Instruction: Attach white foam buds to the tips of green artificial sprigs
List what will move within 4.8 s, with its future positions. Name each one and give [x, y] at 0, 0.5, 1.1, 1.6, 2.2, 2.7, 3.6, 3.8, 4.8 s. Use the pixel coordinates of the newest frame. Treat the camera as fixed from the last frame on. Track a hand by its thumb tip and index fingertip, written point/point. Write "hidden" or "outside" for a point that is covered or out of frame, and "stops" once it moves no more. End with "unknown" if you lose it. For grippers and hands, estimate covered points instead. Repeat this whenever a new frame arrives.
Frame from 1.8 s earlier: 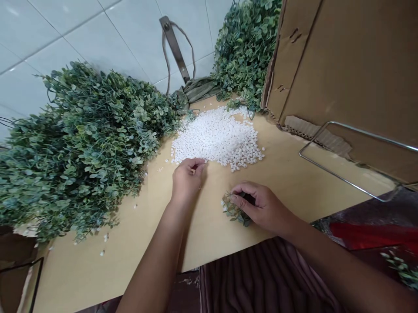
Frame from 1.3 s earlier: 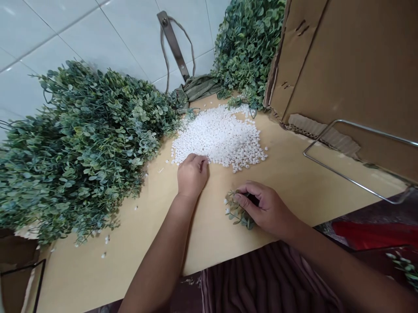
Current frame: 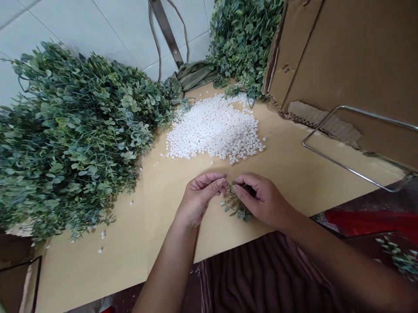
left hand: [227, 182]/[225, 177] [228, 182]/[227, 177] [233, 182]/[234, 178] [234, 182]/[234, 178] [237, 184]/[232, 179] [236, 187]/[232, 180] [236, 186]/[233, 180] [237, 186]/[233, 181] [174, 165]/[177, 163]
right hand: [235, 188]/[233, 193] [237, 186]/[235, 191] [236, 183]/[237, 191] [238, 184]/[243, 193] stops

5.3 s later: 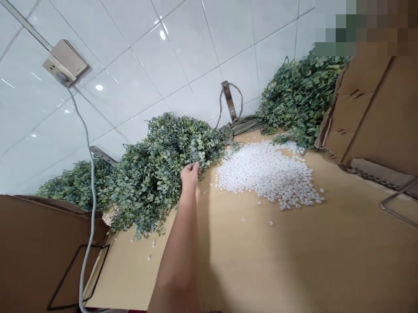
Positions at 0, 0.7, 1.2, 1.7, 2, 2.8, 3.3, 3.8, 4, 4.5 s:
green artificial sprig: hidden [279, 232] [308, 258] [297, 257] [294, 253] [288, 246] [289, 250] [289, 252] [289, 253] [291, 257]
white foam bud: [271, 223] [271, 223] [271, 223] [271, 223] [270, 214] hidden hidden hidden hidden hidden
left hand: [200, 160]/[198, 166] [275, 231]/[273, 219] [305, 251]/[295, 245] [263, 219]/[265, 212] [261, 215]/[268, 209] [288, 228]/[286, 221] [289, 228]/[282, 224] [290, 229]/[283, 224] [291, 230]/[284, 224] [296, 234]/[286, 229]

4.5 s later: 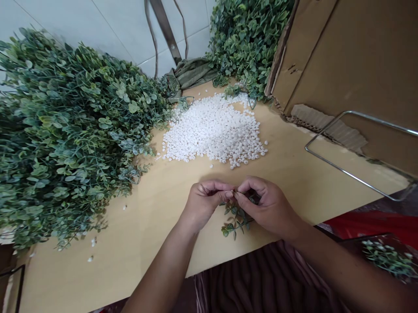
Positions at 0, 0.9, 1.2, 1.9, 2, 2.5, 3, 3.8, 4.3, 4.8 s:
green artificial sprig: [236, 217] [239, 203] [238, 224] [239, 204] [240, 204] [241, 203] [240, 199] [240, 196] [240, 199] [240, 200]
white foam bud: hidden [244, 184] [220, 234] [232, 226] [232, 225] [232, 227] [228, 212] [223, 203] stops
white foam bud: [211, 166] [211, 166] [211, 166] [211, 166] [211, 166] [213, 168] [227, 182] hidden hidden hidden
left hand: [241, 194]/[233, 190] [226, 196]/[231, 193] [227, 196]/[235, 197] [222, 183]/[223, 179] [215, 175]/[216, 170] [217, 171]/[218, 168] [231, 178]/[231, 179] [235, 184]/[232, 175] [238, 185]/[231, 179] [239, 186]/[233, 182]
right hand: [238, 193]/[242, 202] [250, 195]/[253, 197] [256, 192]/[252, 193] [233, 187]/[229, 190] [233, 186]/[230, 188] [234, 185]/[232, 186] [235, 186]/[230, 190] [235, 185]/[232, 187] [240, 184]/[239, 188] [240, 185]/[240, 192]

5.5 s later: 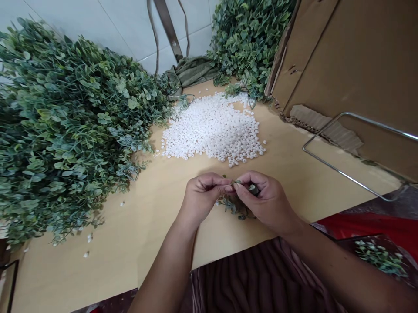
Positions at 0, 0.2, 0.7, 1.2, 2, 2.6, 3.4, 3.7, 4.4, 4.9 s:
green artificial sprig: [236, 199] [237, 200] [240, 190] [243, 201] [239, 187] [237, 195] [237, 207] stops
white foam bud: [217, 203] [218, 198] [220, 187] hidden hidden [235, 207] [236, 226] stops
white foam bud: hidden hidden [238, 172] [235, 185] [226, 190] [220, 193] [219, 208] stops
white foam bud: hidden hidden hidden hidden hidden [206, 163] [223, 181] hidden hidden hidden
left hand: [240, 188]/[231, 185] [242, 189]/[232, 185] [223, 182]/[221, 174] [243, 191]/[245, 180] [238, 184]/[229, 164] [208, 166]/[210, 161] [224, 179]/[223, 174] [232, 185]/[230, 179] [231, 184]/[228, 180] [231, 184]/[225, 182]
right hand: [236, 185]/[235, 191] [236, 185]/[236, 192] [239, 174]/[239, 176] [241, 188]/[235, 187] [249, 168]/[249, 168] [232, 177]/[230, 189] [229, 184]/[230, 197] [231, 187]/[229, 194] [232, 186]/[231, 195] [234, 187]/[235, 197]

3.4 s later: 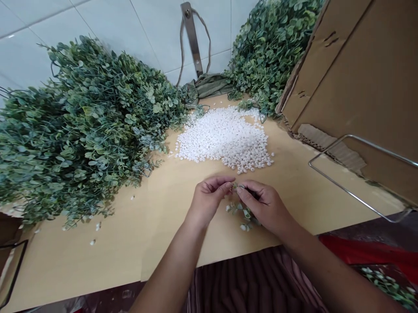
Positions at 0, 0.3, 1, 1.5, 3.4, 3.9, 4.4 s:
green artificial sprig: [244, 210] [244, 210] [245, 210] [244, 210] [254, 220] hidden hidden
white foam bud: [243, 227] [243, 229] [245, 228] [244, 227] [249, 237] hidden hidden
white foam bud: [228, 208] [228, 210] [229, 209] [228, 208] [239, 219] hidden hidden
left hand: [234, 183]/[233, 178] [242, 189]/[239, 184] [242, 187]/[238, 184] [241, 187]/[235, 186] [246, 194]/[243, 189] [150, 152]/[155, 141] [131, 130]/[142, 138]
right hand: [238, 188]/[238, 200] [240, 191]/[237, 197] [241, 190]/[240, 198] [243, 191]/[243, 200] [242, 196]/[242, 206] unknown

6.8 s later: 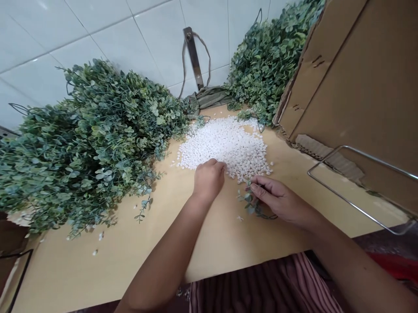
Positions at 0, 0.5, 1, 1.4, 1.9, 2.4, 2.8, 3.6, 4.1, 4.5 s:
green artificial sprig: [253, 201] [254, 200] [248, 211] [239, 218] [233, 212] [235, 211] [235, 211] [236, 213] [238, 209] [246, 228]
white foam bud: hidden hidden [225, 187] [226, 194] [228, 193] hidden hidden hidden [233, 193] [294, 249]
left hand: [223, 168]/[225, 168] [220, 171]/[222, 170] [228, 188]/[226, 180] [229, 193]/[228, 189] [230, 192]/[228, 189] [233, 194]/[230, 192] [234, 194]/[231, 191] [238, 197]/[234, 194] [223, 190]/[223, 185] [229, 203]/[226, 196]
right hand: [246, 187]/[252, 196] [245, 185]/[248, 193] [239, 195]/[245, 206] [234, 200]/[239, 214] [230, 201]/[227, 210] [234, 201]/[237, 211] [235, 201]/[239, 211] [236, 203]/[239, 213] [235, 197]/[237, 205] [289, 214]/[278, 242]

